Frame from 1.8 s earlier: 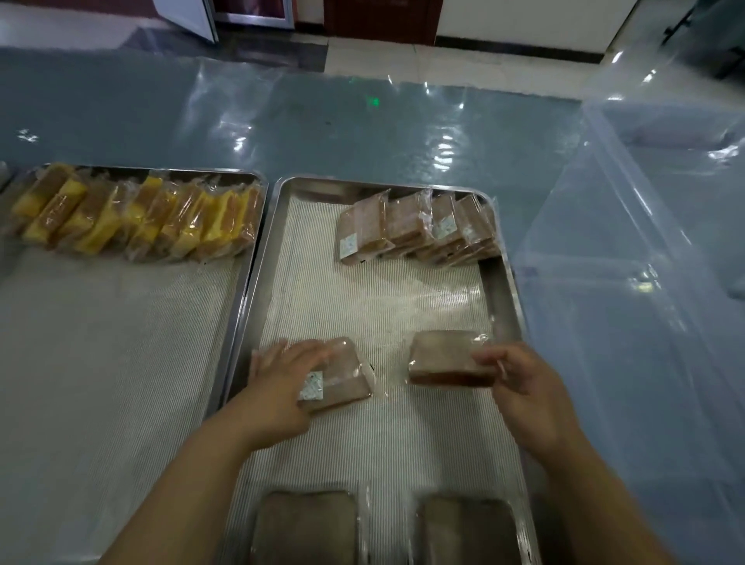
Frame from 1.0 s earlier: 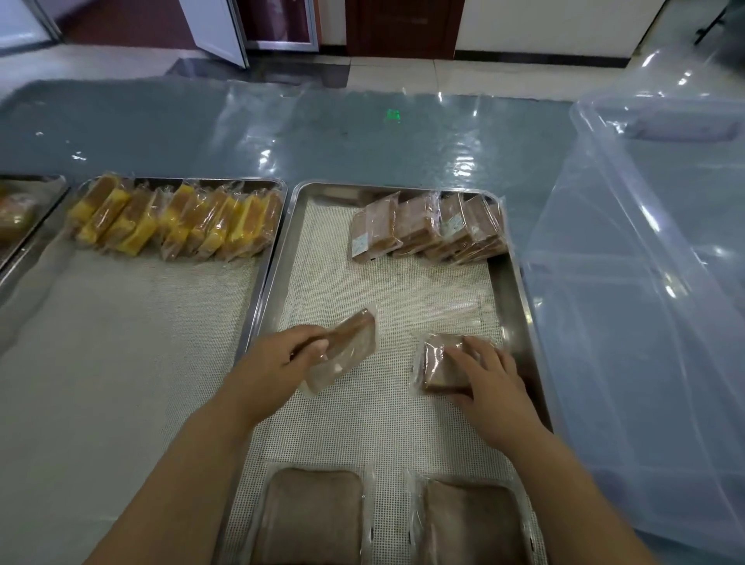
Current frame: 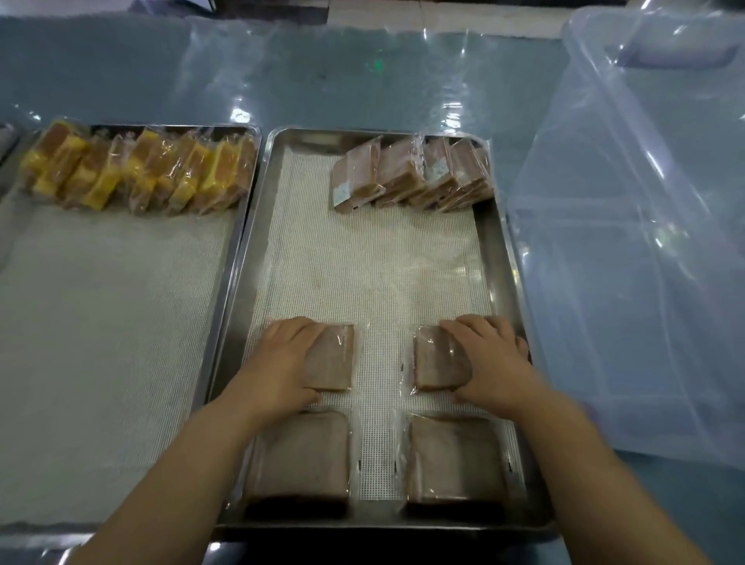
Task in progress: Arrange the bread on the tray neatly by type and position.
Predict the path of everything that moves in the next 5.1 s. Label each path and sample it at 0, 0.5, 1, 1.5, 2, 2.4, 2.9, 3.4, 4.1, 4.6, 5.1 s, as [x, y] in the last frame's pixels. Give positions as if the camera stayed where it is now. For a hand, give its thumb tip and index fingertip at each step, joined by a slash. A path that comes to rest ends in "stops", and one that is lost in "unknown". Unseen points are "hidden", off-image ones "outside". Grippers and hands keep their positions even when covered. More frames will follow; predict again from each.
wrapped brown bread slice: [455, 459] [455, 459] [456, 454] [471, 455] stops
wrapped brown bread slice: [314, 356] [311, 360] [310, 363] [310, 363] [309, 360] [311, 372] stops
wrapped brown bread slice: [451, 358] [452, 363] [456, 363] [451, 361] [458, 368] [464, 380] stops
wrapped brown bread slice: [355, 176] [355, 176] [355, 176] [355, 176] [355, 176] [355, 176] [354, 175] [350, 175] [334, 278] [330, 279] [326, 302]
wrapped brown bread slice: [399, 168] [399, 168] [399, 168] [399, 168] [399, 168] [399, 168] [401, 164] [393, 190] [455, 242] [438, 288] [455, 303]
left hand: [318, 392]/[327, 318] [369, 379]/[356, 343] [429, 448]/[423, 424] [410, 390]/[398, 380] [346, 386]/[339, 319] [347, 318]/[341, 293] [363, 208]/[357, 172] [347, 180]/[340, 164] [309, 261]/[293, 245] [353, 301]/[342, 233] [339, 320]/[337, 261]
right hand: [451, 388]/[440, 316] [454, 384]/[466, 351] [486, 441]/[484, 398] [480, 392]/[481, 350] [451, 401]/[432, 329] [422, 315]/[425, 272] [408, 156]/[427, 138] [407, 165]/[411, 157] [437, 240]/[440, 212] [409, 286]/[433, 244] [416, 299]/[458, 260]

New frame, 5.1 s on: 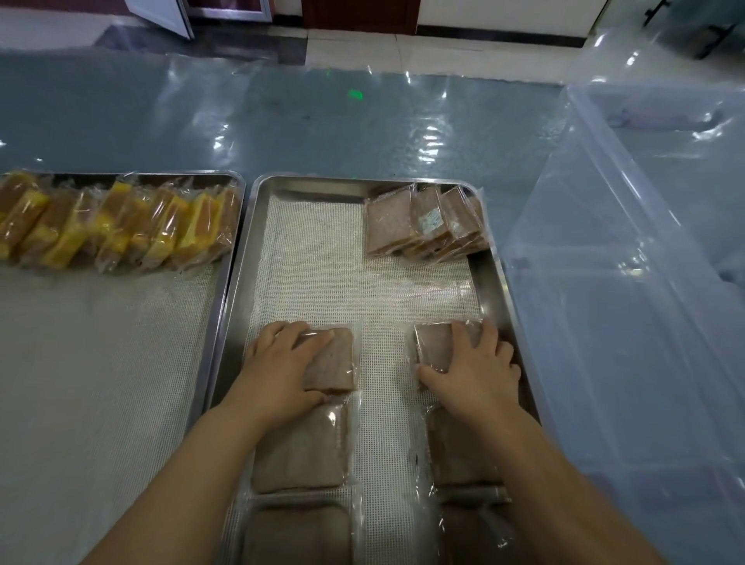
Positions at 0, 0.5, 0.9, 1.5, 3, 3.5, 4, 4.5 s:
wrapped brown bread slice: [452, 353] [452, 360] [451, 371] stops
wrapped brown bread slice: [390, 221] [390, 221] [390, 221] [396, 221] [315, 283] [314, 285] [316, 281] [313, 276]
wrapped brown bread slice: [428, 218] [428, 218] [428, 218] [430, 221] [340, 229] [307, 222] stops
wrapped brown bread slice: [458, 217] [458, 217] [458, 217] [458, 217] [458, 217] [458, 217] [437, 230] [406, 254]
left hand: [333, 390]/[330, 322] [346, 342]/[337, 324] [379, 259]/[371, 241] [402, 226]/[381, 236] [307, 268]/[304, 244] [311, 307]/[309, 249] [335, 276]/[331, 248] [378, 274]/[367, 217]
right hand: [416, 363]/[456, 317] [421, 310]/[445, 290] [442, 215]/[453, 207] [430, 231]/[438, 217] [366, 245]/[375, 228] [347, 244]/[339, 227] [440, 246]/[470, 229] [441, 254]/[430, 256]

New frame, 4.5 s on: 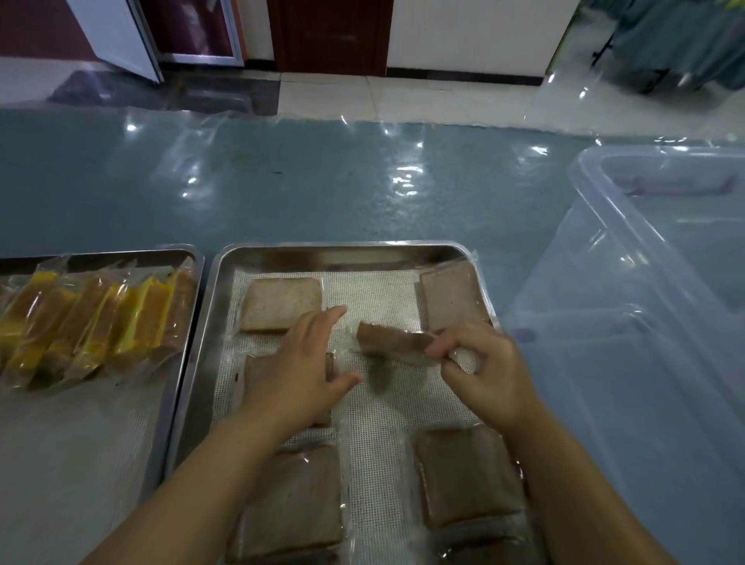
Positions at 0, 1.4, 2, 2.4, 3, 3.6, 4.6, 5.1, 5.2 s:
wrapped brown bread slice: [293, 499] [293, 499] [293, 499] [293, 499] [293, 499] [293, 499] [297, 493] [283, 479] [282, 476]
wrapped brown bread slice: [468, 474] [468, 474] [468, 474] [468, 474] [468, 474] [468, 474] [459, 469] [459, 460] [458, 459]
wrapped brown bread slice: [398, 344] [422, 373] [422, 373] [422, 373] [432, 379] [438, 372] stops
wrapped brown bread slice: [452, 297] [412, 298] [417, 296] [426, 295] stops
left hand: [366, 371]/[350, 302] [379, 348]/[372, 340] [307, 323]/[303, 288] [306, 327]/[291, 295] [333, 399]/[293, 344] [332, 396]/[293, 347] [343, 441]/[279, 387] [336, 484]/[278, 431] [335, 479]/[276, 426]
right hand: [443, 352]/[429, 354] [437, 269]/[446, 241] [380, 306]/[400, 279] [397, 306]/[419, 278] [392, 374]/[422, 342] [405, 369]/[417, 341] [417, 470]/[459, 404] [415, 464]/[447, 414] [414, 463]/[446, 414]

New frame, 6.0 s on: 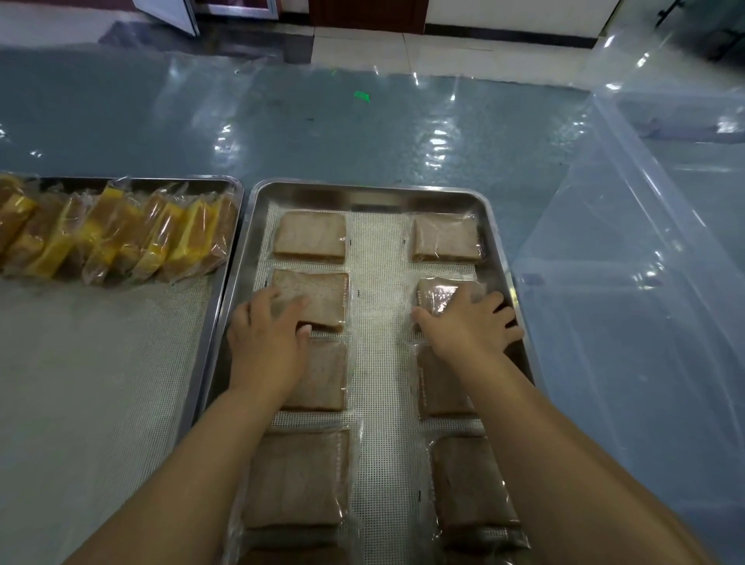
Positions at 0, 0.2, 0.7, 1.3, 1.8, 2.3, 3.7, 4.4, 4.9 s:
wrapped brown bread slice: [473, 481] [473, 481] [473, 481] [486, 475] [479, 473] stops
wrapped yellow bread slice: hidden hidden hidden outside outside outside outside [106, 461] [72, 564]
left hand: [307, 325]/[303, 296] [315, 320]/[311, 289] [328, 365]/[312, 333] [263, 510]/[257, 489] [14, 487]/[26, 478] outside outside outside outside
right hand: [417, 308]/[468, 285] [416, 309]/[461, 288] [435, 351]/[470, 317] [403, 485]/[411, 464] [178, 450]/[198, 434] outside/[26, 318] outside [37, 531]/[118, 414] outside/[50, 495]

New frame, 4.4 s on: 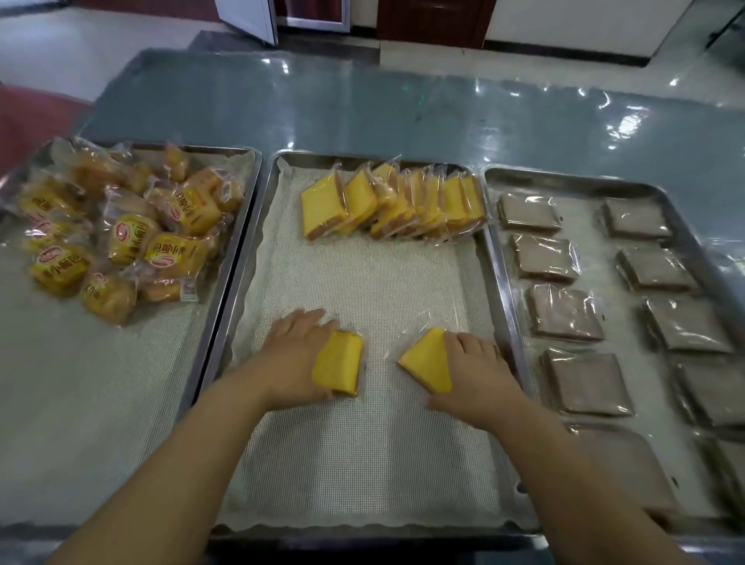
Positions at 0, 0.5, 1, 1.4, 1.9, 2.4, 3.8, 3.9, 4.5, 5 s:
wrapped yellow bread slice: [329, 361] [325, 420] [316, 450] [307, 451] [310, 457] stops
wrapped yellow bread slice: [435, 362] [438, 422] [441, 452] [444, 457] stops
wrapped yellow bread slice: [322, 205] [322, 205] [322, 205] [322, 205] [322, 205] [322, 205] [339, 271] [340, 272] [327, 308] [321, 358]
wrapped yellow bread slice: [359, 200] [359, 200] [359, 200] [359, 200] [359, 200] [358, 201] [432, 335] [430, 334] [430, 339] [435, 368]
left hand: [336, 393]/[337, 314] [336, 470]/[339, 382] [321, 501]/[334, 411] [327, 448]/[330, 400] [331, 285]/[329, 267] [345, 234]/[320, 191] [319, 280]/[332, 248] [318, 281]/[343, 234] [334, 318]/[342, 264] [330, 386]/[335, 322]
right hand: [418, 399]/[444, 327] [443, 475]/[426, 375] [451, 504]/[421, 411] [426, 442]/[418, 394] [386, 275]/[388, 256] [369, 188]/[387, 168] [411, 303]/[426, 260] [405, 326]/[425, 271] [420, 354]/[428, 282] [435, 398]/[421, 325]

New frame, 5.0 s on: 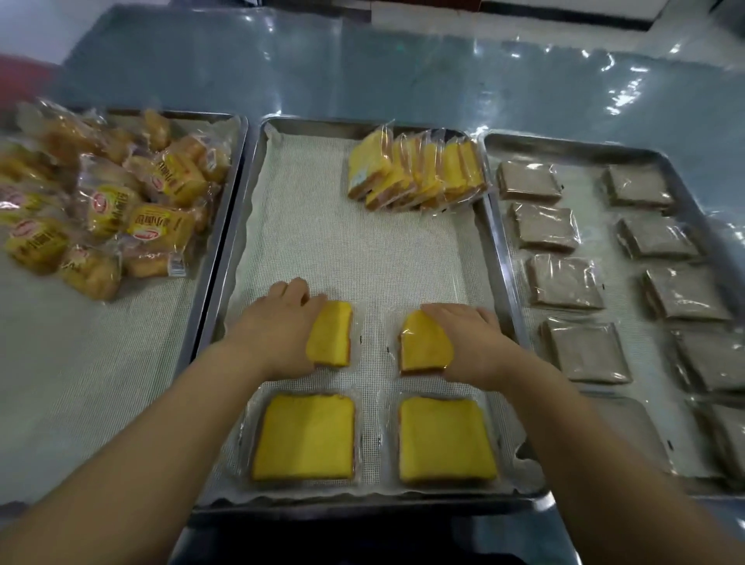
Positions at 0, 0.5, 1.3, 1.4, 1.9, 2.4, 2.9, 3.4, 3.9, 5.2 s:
wrapped yellow bread slice: [318, 333] [314, 341] [310, 366] [310, 366] [310, 366] [310, 366] [310, 366] [310, 366] [310, 366] hidden
wrapped yellow bread slice: [433, 341] [433, 347] [443, 374] [443, 374] [443, 374] [443, 374] [443, 374] [443, 374] [443, 374] hidden
wrapped yellow bread slice: [370, 162] [370, 162] [371, 151] [373, 152] [334, 157] [317, 227] [325, 255] [324, 269] [320, 278] [323, 271]
wrapped yellow bread slice: [392, 177] [392, 177] [393, 169] [395, 169] [383, 181] [418, 213] [429, 265] [428, 274] stops
wrapped yellow bread slice: [413, 171] [413, 171] [413, 171] [413, 171] [413, 171] [413, 171] [413, 171] [413, 171] [413, 171] [382, 144]
wrapped yellow bread slice: [431, 174] [431, 174] [431, 174] [431, 174] [431, 174] [431, 174] [431, 174] [431, 174] [431, 174] [411, 188]
left hand: [328, 360]/[331, 295] [334, 365]/[329, 295] [382, 156]/[387, 140] [386, 164]/[394, 155] [327, 165]/[323, 145] [280, 204]/[290, 178] [333, 268]/[324, 217] [330, 293]/[336, 234] [335, 290]/[334, 248] [376, 165]/[374, 147]
right hand: [434, 369]/[420, 296] [431, 381]/[418, 305] [402, 162]/[414, 146] [401, 166]/[411, 149] [404, 174]/[403, 177] [447, 201]/[442, 199] [437, 284]/[432, 248] [425, 294]/[420, 240] [424, 301]/[417, 245] [435, 172]/[431, 170]

